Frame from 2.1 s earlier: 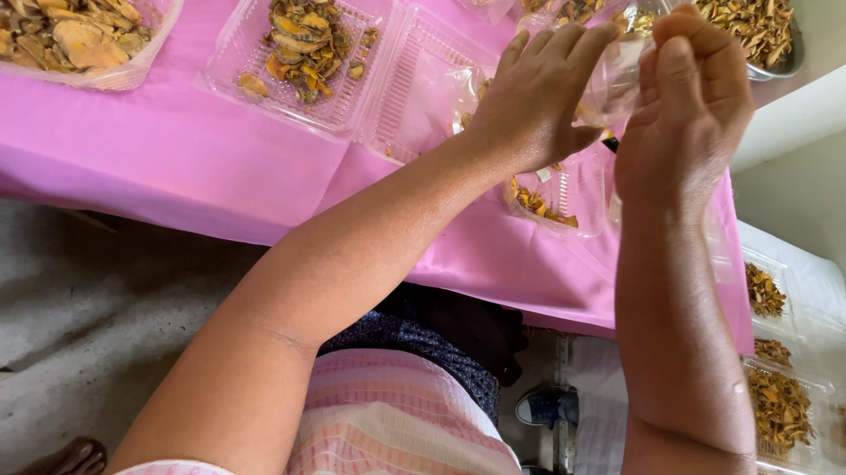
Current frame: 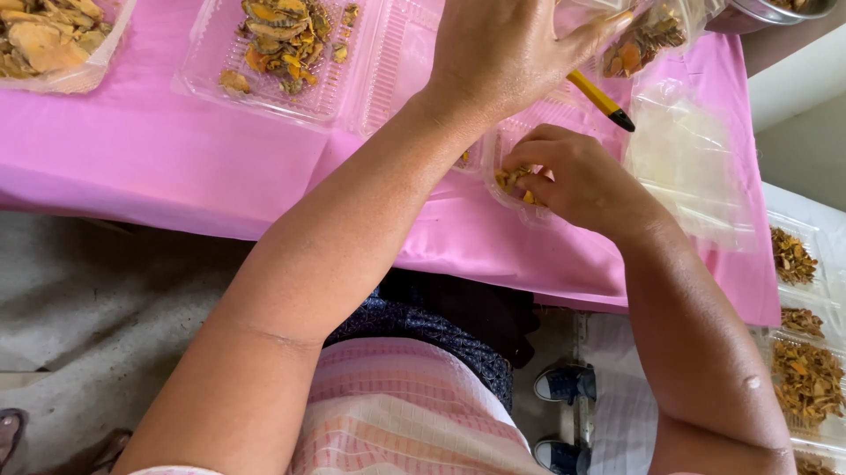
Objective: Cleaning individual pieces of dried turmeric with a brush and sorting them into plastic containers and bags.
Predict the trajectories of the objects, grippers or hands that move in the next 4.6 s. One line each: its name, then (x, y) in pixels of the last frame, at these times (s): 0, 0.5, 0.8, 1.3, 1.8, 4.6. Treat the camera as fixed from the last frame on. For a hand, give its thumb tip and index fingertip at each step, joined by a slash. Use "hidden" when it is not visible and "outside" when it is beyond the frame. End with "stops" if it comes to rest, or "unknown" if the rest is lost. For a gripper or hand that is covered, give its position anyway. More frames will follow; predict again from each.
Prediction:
small clear plastic bag: hidden (608, 17) (600, 22) (599, 26) outside (618, 22)
pinch of dried turmeric pieces: (513, 181) (516, 186) (558, 152) outside hidden hidden
right hand: (524, 181)/(501, 168) (518, 196)/(500, 181) (567, 164)/(562, 142) (624, 28)/outside (660, 75)/(650, 47) (724, 1)/(726, 12)

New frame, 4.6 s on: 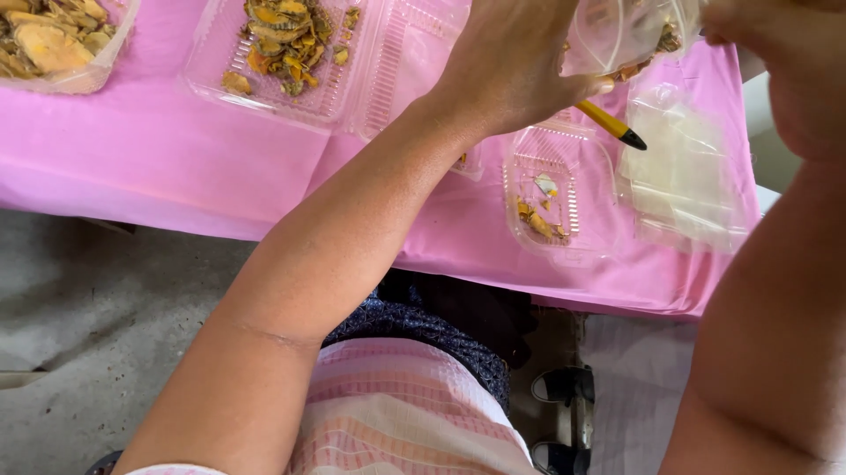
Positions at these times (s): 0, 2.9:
right hand: (714, 16)/(716, 26) (639, 140)/(651, 117)

